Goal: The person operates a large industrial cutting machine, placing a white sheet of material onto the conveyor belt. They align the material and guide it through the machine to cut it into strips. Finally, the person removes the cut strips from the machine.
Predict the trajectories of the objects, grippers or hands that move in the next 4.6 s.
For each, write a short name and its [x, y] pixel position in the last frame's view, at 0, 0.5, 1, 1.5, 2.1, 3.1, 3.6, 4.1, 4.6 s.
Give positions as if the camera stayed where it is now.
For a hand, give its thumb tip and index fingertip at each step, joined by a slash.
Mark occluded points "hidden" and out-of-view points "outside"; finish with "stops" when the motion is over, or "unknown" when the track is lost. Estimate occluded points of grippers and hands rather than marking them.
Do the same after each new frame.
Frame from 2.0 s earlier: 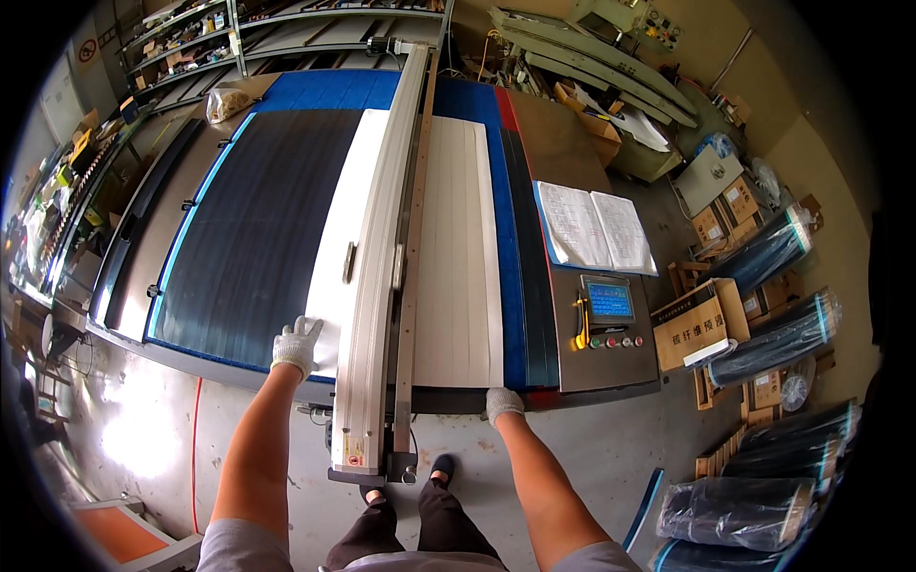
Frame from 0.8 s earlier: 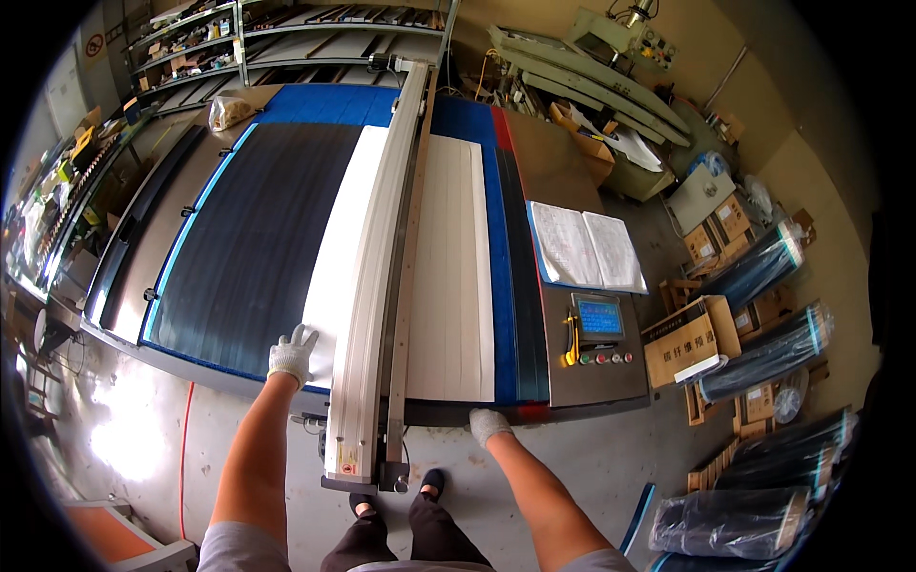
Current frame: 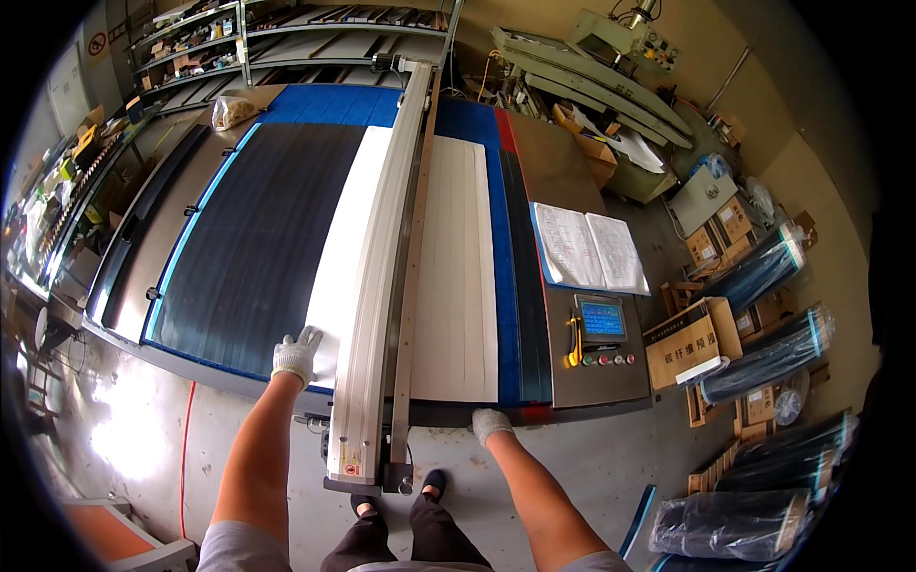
left hand: [315, 381]/[319, 332] [316, 379]/[320, 333] [310, 375]/[317, 331] [312, 376]/[315, 332] [314, 377]/[316, 331] [251, 403]/[239, 398] stops

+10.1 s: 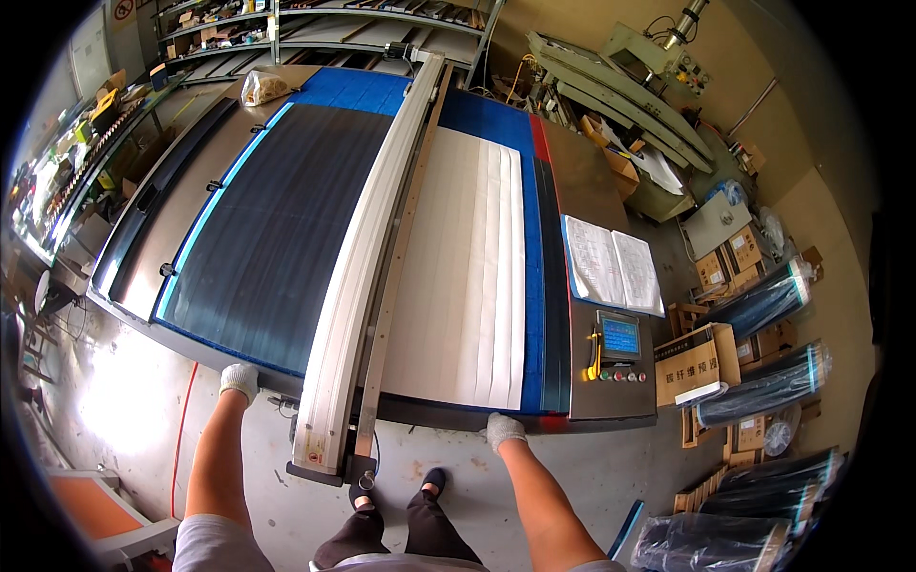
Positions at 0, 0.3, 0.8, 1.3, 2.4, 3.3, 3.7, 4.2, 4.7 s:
left hand: [254, 385]/[250, 381] [254, 385]/[250, 380] [254, 384]/[250, 382] [256, 385]/[251, 380] [256, 385]/[253, 381] [283, 477]/[276, 482] [371, 499]/[361, 498] [426, 472]/[414, 472] [418, 431]/[406, 415]
right hand: [490, 427]/[494, 425] [491, 427]/[494, 424] [491, 427]/[494, 425] [489, 429]/[496, 425] [495, 428]/[499, 423] [488, 432]/[502, 423] [489, 431]/[504, 423] [481, 429]/[493, 424] [576, 403]/[580, 405]

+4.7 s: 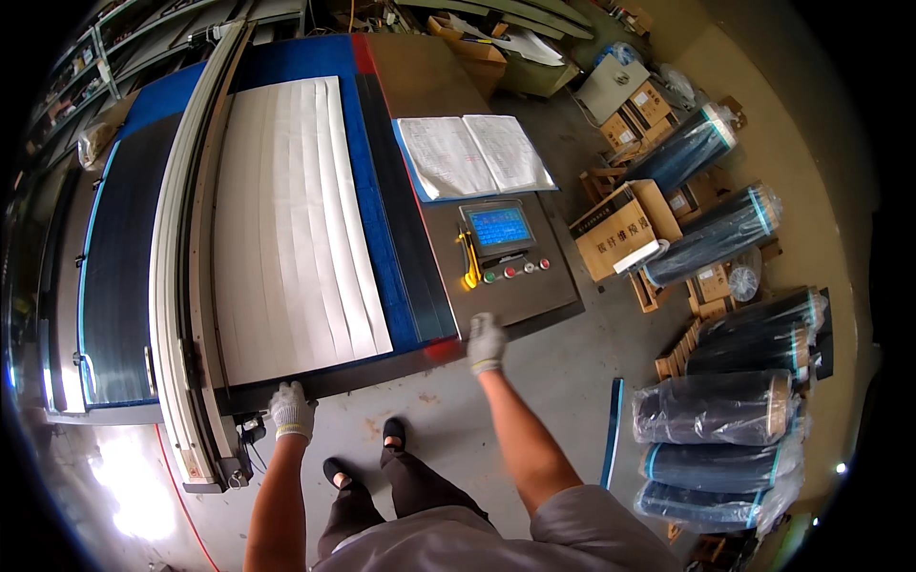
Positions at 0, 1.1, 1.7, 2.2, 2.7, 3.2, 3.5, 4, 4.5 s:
long flat metal bar: [205, 236] [205, 236] [205, 236] [205, 236] [205, 236] [205, 236] [205, 236] [205, 236] [183, 279]
left hand: [316, 403]/[298, 391] [316, 402]/[300, 394] [317, 409]/[302, 393] [317, 402]/[306, 390] [323, 396]/[314, 389] [324, 394]/[316, 388] [325, 398]/[315, 391] [241, 491]/[207, 477] [235, 483]/[232, 482]
right hand: [472, 319]/[478, 320] [500, 291]/[513, 271] [503, 289]/[515, 270] [505, 289]/[515, 272] [503, 306]/[510, 293] [500, 312]/[507, 299] [497, 317]/[503, 303] [343, 356]/[343, 344] [214, 414]/[232, 402]

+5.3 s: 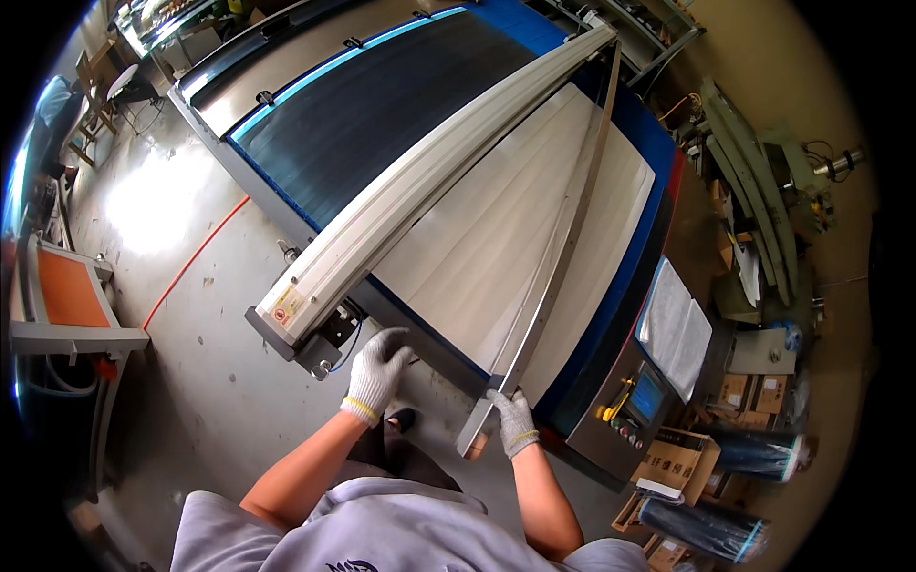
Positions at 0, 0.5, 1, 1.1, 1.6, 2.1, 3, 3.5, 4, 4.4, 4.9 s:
left hand: [404, 348]/[400, 333] [387, 302]/[377, 293] [381, 295]/[378, 291] [379, 295]/[376, 291] [396, 308]/[371, 281] [398, 305]/[367, 277] [390, 302]/[363, 273] stops
right hand: [492, 393]/[505, 380] [418, 264]/[424, 227] [412, 258]/[414, 235] [410, 264]/[410, 240] [409, 263]/[412, 235] [408, 269]/[410, 234] [401, 278]/[417, 238] [396, 282]/[410, 240] [402, 284]/[399, 245] [403, 278]/[401, 252] [404, 270]/[398, 256]

